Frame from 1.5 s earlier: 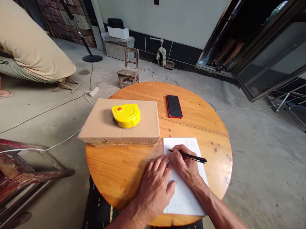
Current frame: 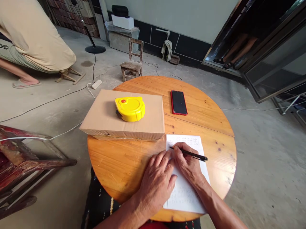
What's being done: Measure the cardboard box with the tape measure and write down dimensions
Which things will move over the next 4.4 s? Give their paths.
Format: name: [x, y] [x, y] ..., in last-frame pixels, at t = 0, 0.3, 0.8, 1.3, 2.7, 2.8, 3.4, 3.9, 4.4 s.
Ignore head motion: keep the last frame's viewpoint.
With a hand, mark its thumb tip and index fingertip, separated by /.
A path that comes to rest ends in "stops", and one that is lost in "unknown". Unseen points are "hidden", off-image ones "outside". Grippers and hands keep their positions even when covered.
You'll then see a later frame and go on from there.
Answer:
black pen: [189, 153] [193, 153] [192, 152] [191, 152] hidden hidden [205, 149] [205, 148] [195, 151]

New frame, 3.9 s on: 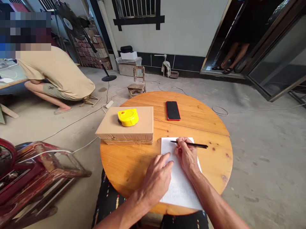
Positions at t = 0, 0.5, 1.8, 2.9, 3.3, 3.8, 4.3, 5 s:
black pen: [190, 144] [181, 147] [179, 148] [180, 147] [179, 147] [179, 147] [187, 144] [190, 144]
left hand: [166, 169]/[175, 165] [166, 163]/[170, 160] [166, 163]/[170, 158] [166, 162]/[170, 158] [166, 162]/[170, 158] [166, 163]/[170, 158] [166, 162]/[170, 159] [166, 166]/[171, 161]
right hand: [179, 137]/[179, 143] [172, 145]/[170, 148] [170, 146]/[169, 149] [171, 144]/[171, 148] [171, 144]/[170, 148] [171, 145]/[170, 149] [177, 140]/[177, 145] [180, 137]/[179, 141]

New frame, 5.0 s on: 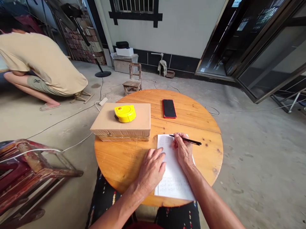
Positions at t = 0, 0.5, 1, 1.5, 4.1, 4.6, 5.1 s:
black pen: [186, 140] [187, 142] [181, 136] stops
yellow tape measure: [125, 113] [125, 113] [125, 113] [125, 113] hidden hidden [195, 141]
cardboard box: [122, 121] [122, 121] [122, 121] [122, 121] [122, 121] [122, 121] [141, 143]
white paper sheets: [175, 166] [180, 169] [180, 152] stops
left hand: [162, 162]/[167, 157] [174, 199]/[171, 171] [178, 182]/[173, 158] [160, 184]/[162, 163] unknown
right hand: [176, 133]/[175, 137] [178, 137]/[176, 132] [191, 157]/[185, 148] [179, 150]/[176, 144] unknown

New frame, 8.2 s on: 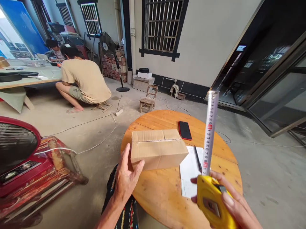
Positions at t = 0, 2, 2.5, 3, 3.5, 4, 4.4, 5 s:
black pen: [198, 160] [198, 160] [198, 160] [198, 160] [198, 160] [198, 160] [198, 160] [220, 176]
yellow tape measure: [214, 204] hidden hidden outside [170, 152] [163, 135] stops
cardboard box: [158, 149] [162, 150] [162, 149] [162, 149] [162, 149] [158, 151] [148, 141] [148, 141]
left hand: [140, 160]/[127, 144] [143, 160]/[141, 151] [136, 160]/[131, 146] [138, 164]/[135, 156] [140, 172]/[140, 157] [143, 164]/[137, 161] unknown

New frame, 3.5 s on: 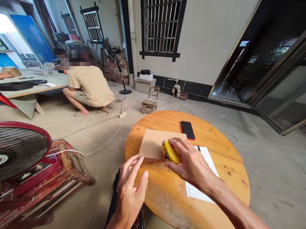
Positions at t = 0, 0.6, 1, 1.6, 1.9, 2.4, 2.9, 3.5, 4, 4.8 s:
black pen: [199, 148] [199, 148] [199, 148] [226, 175] [249, 183] [223, 170] [206, 161] [203, 162] stops
yellow tape measure: [172, 151] [152, 133] stops
cardboard box: [162, 148] [161, 151] [151, 141] stops
white paper sheets: [202, 174] [202, 174] [202, 174] [204, 173] [204, 179] [201, 185] stops
left hand: [144, 171]/[143, 157] [147, 164]/[141, 162] unknown
right hand: [166, 161]/[165, 144] [188, 161]/[187, 151] [193, 159]/[188, 157] [226, 173]/[216, 167] [236, 180]/[233, 179] [216, 167]/[210, 169] [195, 158]/[192, 160] [193, 159]/[190, 162] stops

